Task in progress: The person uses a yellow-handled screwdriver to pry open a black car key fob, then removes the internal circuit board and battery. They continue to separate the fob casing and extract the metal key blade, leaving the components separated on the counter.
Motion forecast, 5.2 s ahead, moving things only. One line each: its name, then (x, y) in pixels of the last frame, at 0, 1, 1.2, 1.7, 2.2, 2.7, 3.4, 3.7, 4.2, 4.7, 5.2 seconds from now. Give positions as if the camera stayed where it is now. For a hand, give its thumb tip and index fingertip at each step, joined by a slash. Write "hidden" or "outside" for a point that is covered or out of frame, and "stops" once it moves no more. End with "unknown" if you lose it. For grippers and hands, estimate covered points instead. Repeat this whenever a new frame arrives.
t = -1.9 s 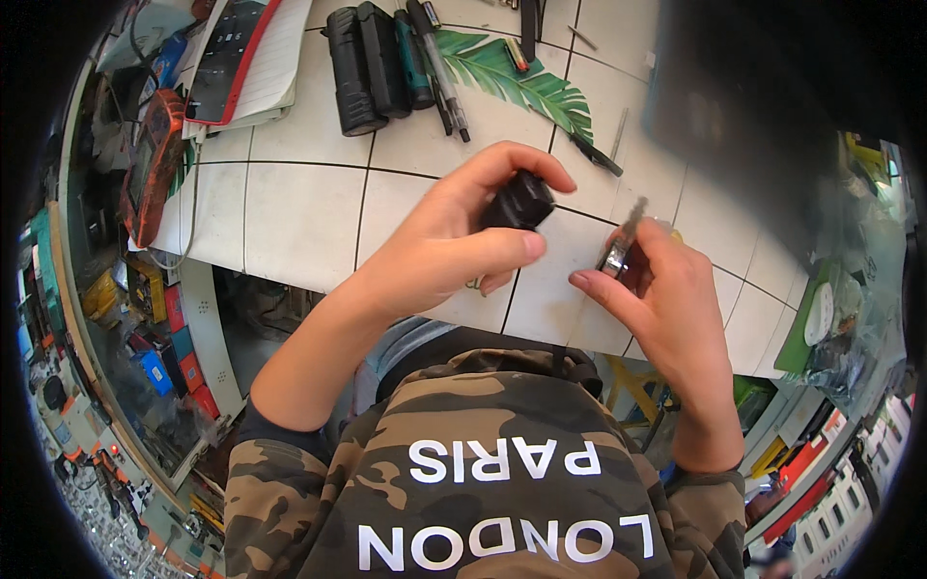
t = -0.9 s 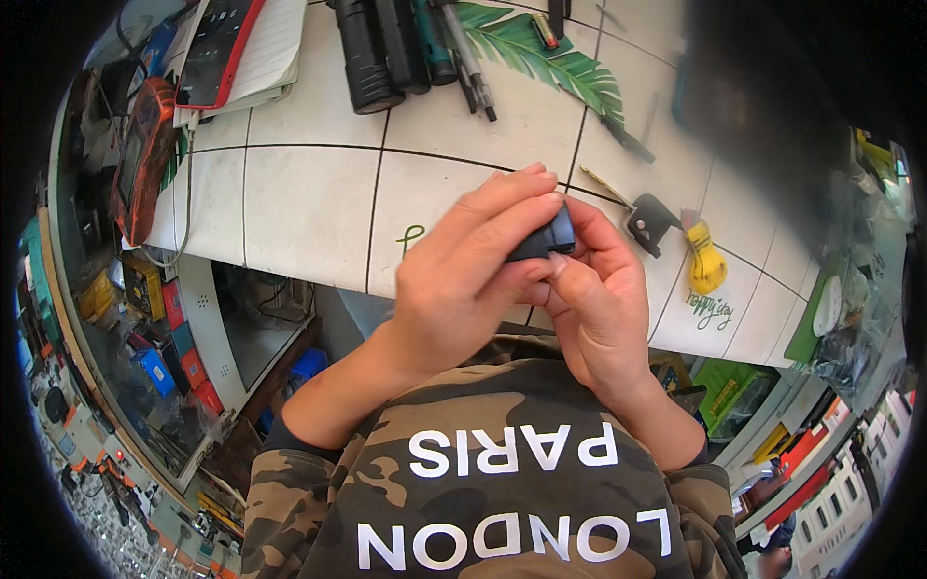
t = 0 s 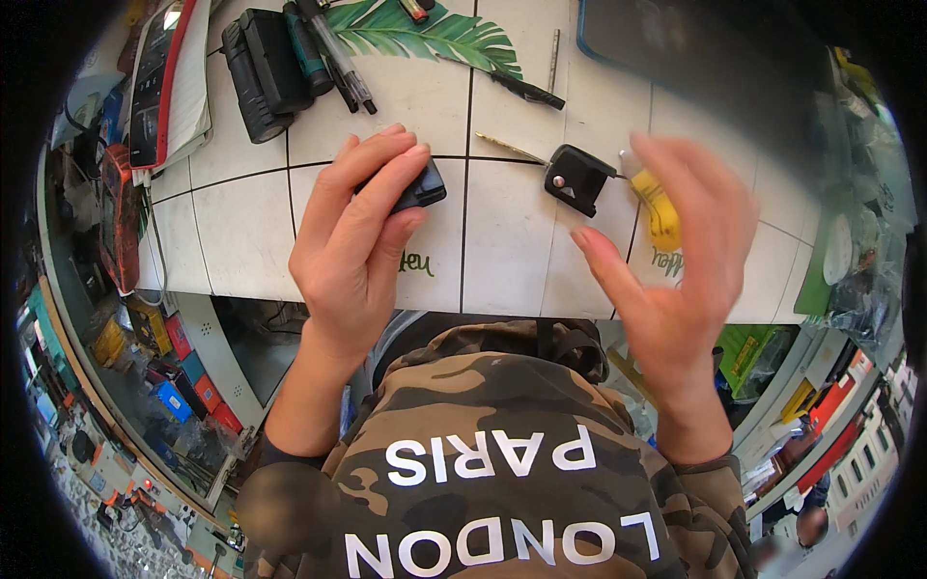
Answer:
black key fob remote body: (416, 187) (442, 189) (440, 191) (436, 192) (442, 190) (443, 197) (445, 203) (398, 177) (437, 194) (453, 183) (460, 195)
black flip-key head with metal blade: (577, 178) (546, 175) (547, 170) (539, 152) (542, 169) (523, 188) (521, 193) (520, 197) (544, 195) (544, 186) (544, 174)
left hand: (422, 206)/(417, 152) (498, 176)/(477, 142) (497, 176)/(474, 136) (507, 173)/(473, 113) (529, 185)/(489, 128) (496, 194)/(479, 135) (483, 204)/(459, 150) (489, 195)/(467, 160) (431, 237)/(410, 160) (453, 232)/(421, 149) (463, 210)/(435, 152)
right hand: (601, 226)/(629, 152) (531, 223)/(563, 147) (537, 212)/(561, 140) (539, 196)/(561, 141) (551, 212)/(573, 163) (539, 225)/(559, 177) (537, 228)/(563, 177) (534, 242)/(560, 165) (563, 233)/(567, 177) (500, 235)/(503, 146) (456, 222)/(448, 155)

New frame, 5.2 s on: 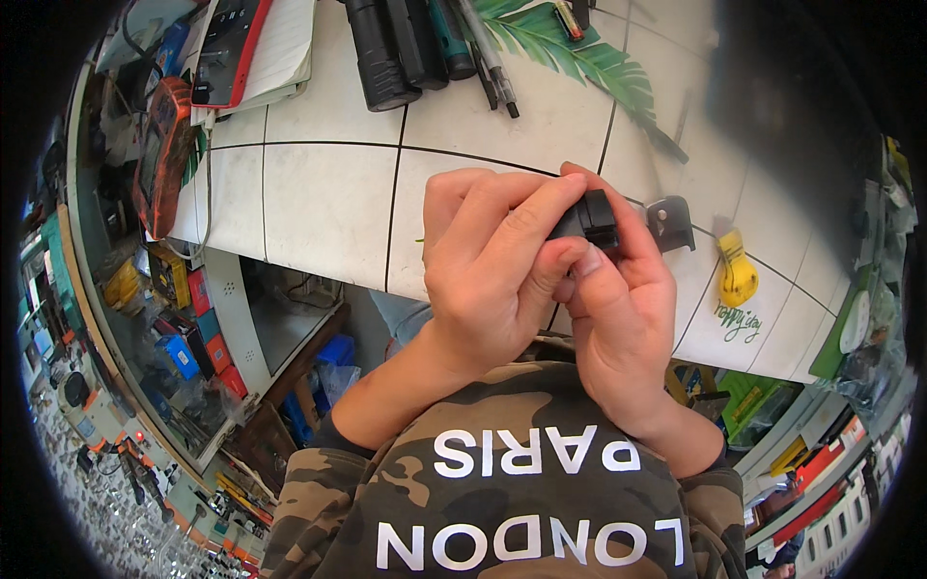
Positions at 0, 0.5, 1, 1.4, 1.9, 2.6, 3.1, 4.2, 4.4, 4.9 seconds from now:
black key fob remote body: (585, 221) (582, 216) (551, 184) (566, 178) (590, 194) (603, 221) (613, 265) (480, 159) (487, 171) (500, 180)
black flip-key head with metal blade: (668, 224) (668, 224) (668, 224) (668, 224) (668, 224) (668, 224) (668, 224) (668, 224) (668, 224) (709, 229)
left hand: (587, 238)/(571, 175) (588, 199)/(569, 166) (484, 130)/(544, 134) (488, 130)/(548, 124) (580, 232)/(563, 156) (592, 252)/(593, 166) (615, 310)/(613, 225) (472, 194)/(477, 118) (462, 201)/(489, 159) (686, 260)/(678, 189)
right hand: (584, 249)/(569, 177) (558, 258)/(553, 181) (592, 235)/(575, 145) (633, 223)/(597, 139) (604, 236)/(608, 135) (590, 261)/(611, 164) (617, 299)/(643, 235) (727, 233)/(754, 182) (661, 266)/(704, 203) (700, 267)/(738, 203)

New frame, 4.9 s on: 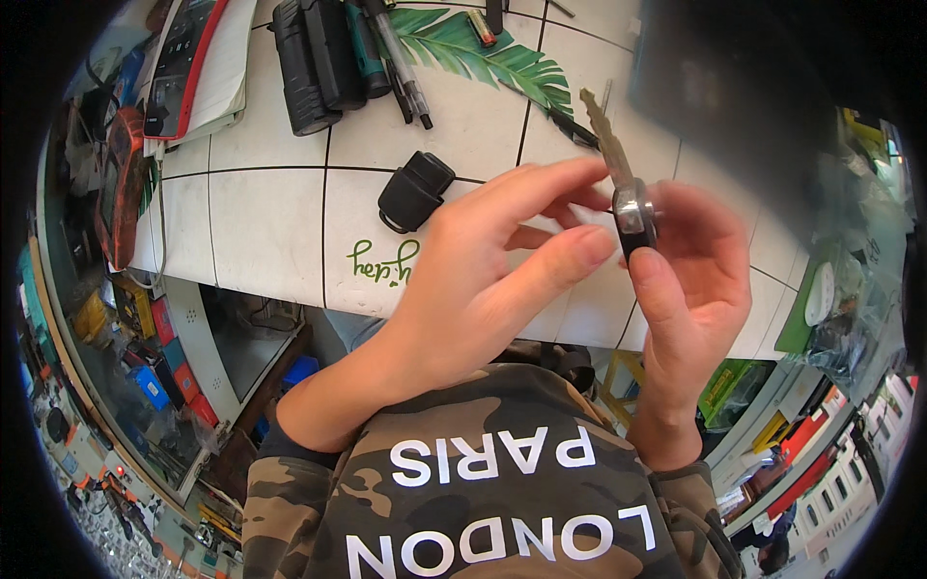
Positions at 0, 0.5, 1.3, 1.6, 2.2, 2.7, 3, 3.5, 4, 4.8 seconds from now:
black flip-key head with metal blade: (633, 216) (637, 224) (620, 194) (602, 186) (642, 207) (660, 239) (652, 237) (640, 251) (665, 253) (688, 251)
left hand: (608, 250)/(599, 179) (601, 167)/(628, 175) (567, 147)/(629, 145) (543, 135)/(609, 143) (558, 150)/(636, 199) (604, 235)/(642, 181) (608, 236)/(635, 175) (590, 211)/(621, 164) (592, 215)/(629, 192) (633, 244)/(674, 198)
right hand: (628, 256)/(666, 186) (692, 220)/(620, 200) (630, 279)/(676, 206) (642, 257)/(694, 212) (633, 251)/(656, 185) (642, 263)/(672, 207) (638, 261)/(663, 206) (632, 269)/(661, 226) (650, 267)/(684, 226) (679, 264)/(716, 220)

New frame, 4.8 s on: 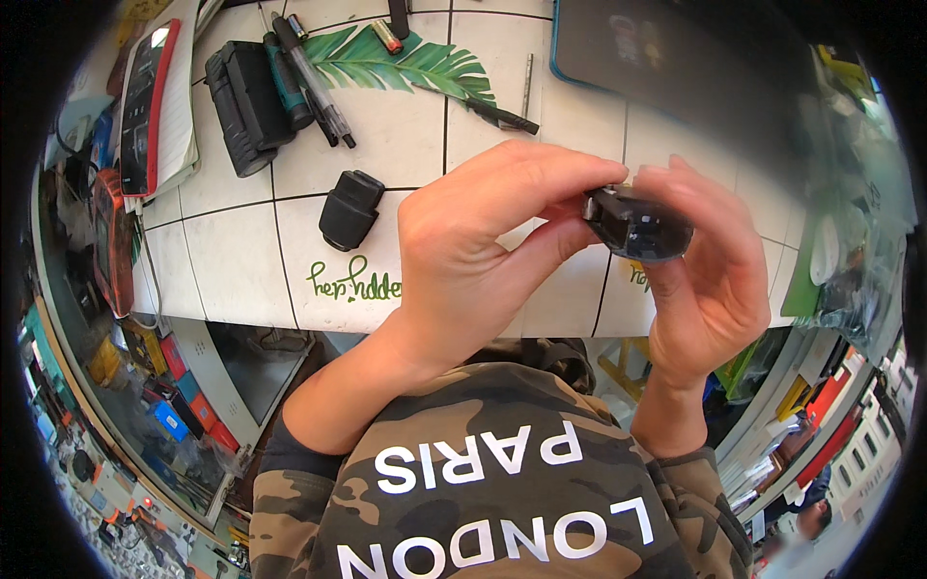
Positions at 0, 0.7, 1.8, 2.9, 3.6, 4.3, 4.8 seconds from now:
black key fob remote body: (350, 210) (350, 210) (350, 210) (350, 210) (350, 210) (397, 189) (393, 188)
black flip-key head with metal blade: (637, 224) (640, 245) (669, 235) (633, 226) (621, 214) (583, 205) (566, 210)
left hand: (582, 226)/(612, 167) (586, 232)/(637, 181) (604, 232)/(657, 183) (575, 212)/(626, 176) (407, 254)/(358, 200) (409, 224)/(370, 164) (522, 173)/(571, 147)
right hand: (634, 240)/(667, 183) (633, 244)/(660, 200) (658, 235)/(682, 185) (610, 264)/(653, 188) (604, 254)/(637, 214) (573, 248)/(616, 199) (543, 275)/(621, 217)

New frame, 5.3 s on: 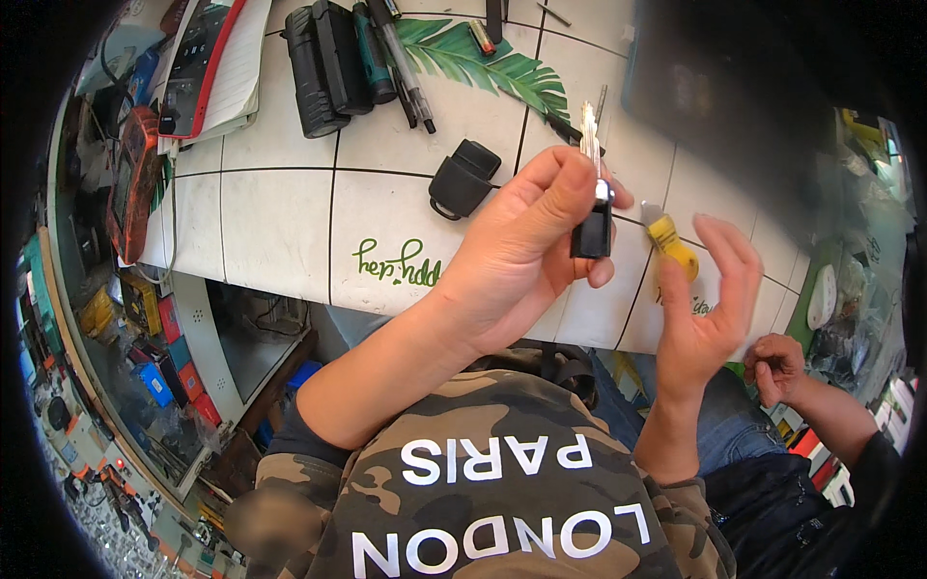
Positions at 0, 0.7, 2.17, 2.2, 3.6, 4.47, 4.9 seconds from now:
black flip-key head with metal blade: (592, 223) (585, 219) (594, 229) (595, 229) (613, 222) stops
small black-handled screwdriver: (568, 133) (568, 133) (646, 258) (644, 256) (615, 241) (615, 234) (613, 231)
left hand: (539, 137)/(610, 166) (590, 259)/(586, 170) (580, 268)/(569, 198) (581, 269)/(568, 201) (600, 257)/(586, 202) (595, 253)/(571, 217) (597, 256)/(590, 201)
right hand: (649, 262)/(691, 220) (667, 223)/(681, 193) (655, 255)/(669, 257) (655, 254)/(669, 256) (636, 254)/(659, 243) (640, 243)/(662, 239) (654, 240)/(682, 226)

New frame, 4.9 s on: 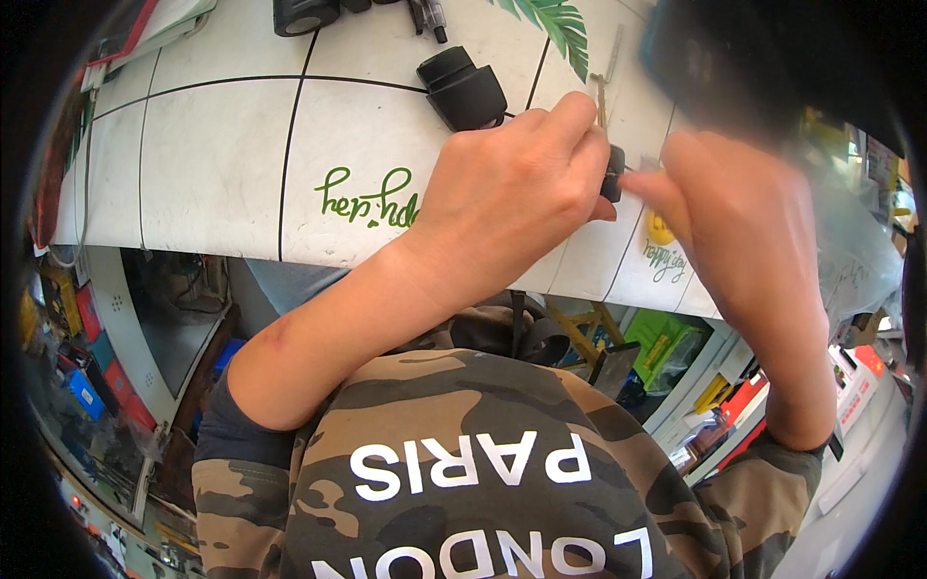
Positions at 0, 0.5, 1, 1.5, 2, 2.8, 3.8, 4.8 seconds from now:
black flip-key head with metal blade: (611, 172) (610, 173) (607, 172) (602, 172) (600, 176) (587, 162) (619, 95) (637, 83)
small black-handled screwdriver: (630, 177) (619, 174) (655, 179) (668, 191) (652, 135) (664, 97) hidden hidden
left hand: (588, 205)/(594, 146) (584, 204)/(583, 154) (580, 204)/(580, 155) (582, 211)/(594, 140) (575, 174)/(588, 158) (534, 130)/(549, 118) (619, 127)/(630, 56) (620, 100)/(671, 41)
right hand: (657, 192)/(692, 181) (667, 193)/(691, 173) (660, 184)/(648, 153) (681, 198)/(666, 162) (641, 164)/(659, 138) (593, 199)/(626, 151) (626, 163)/(667, 78) (666, 102)/(635, 44)

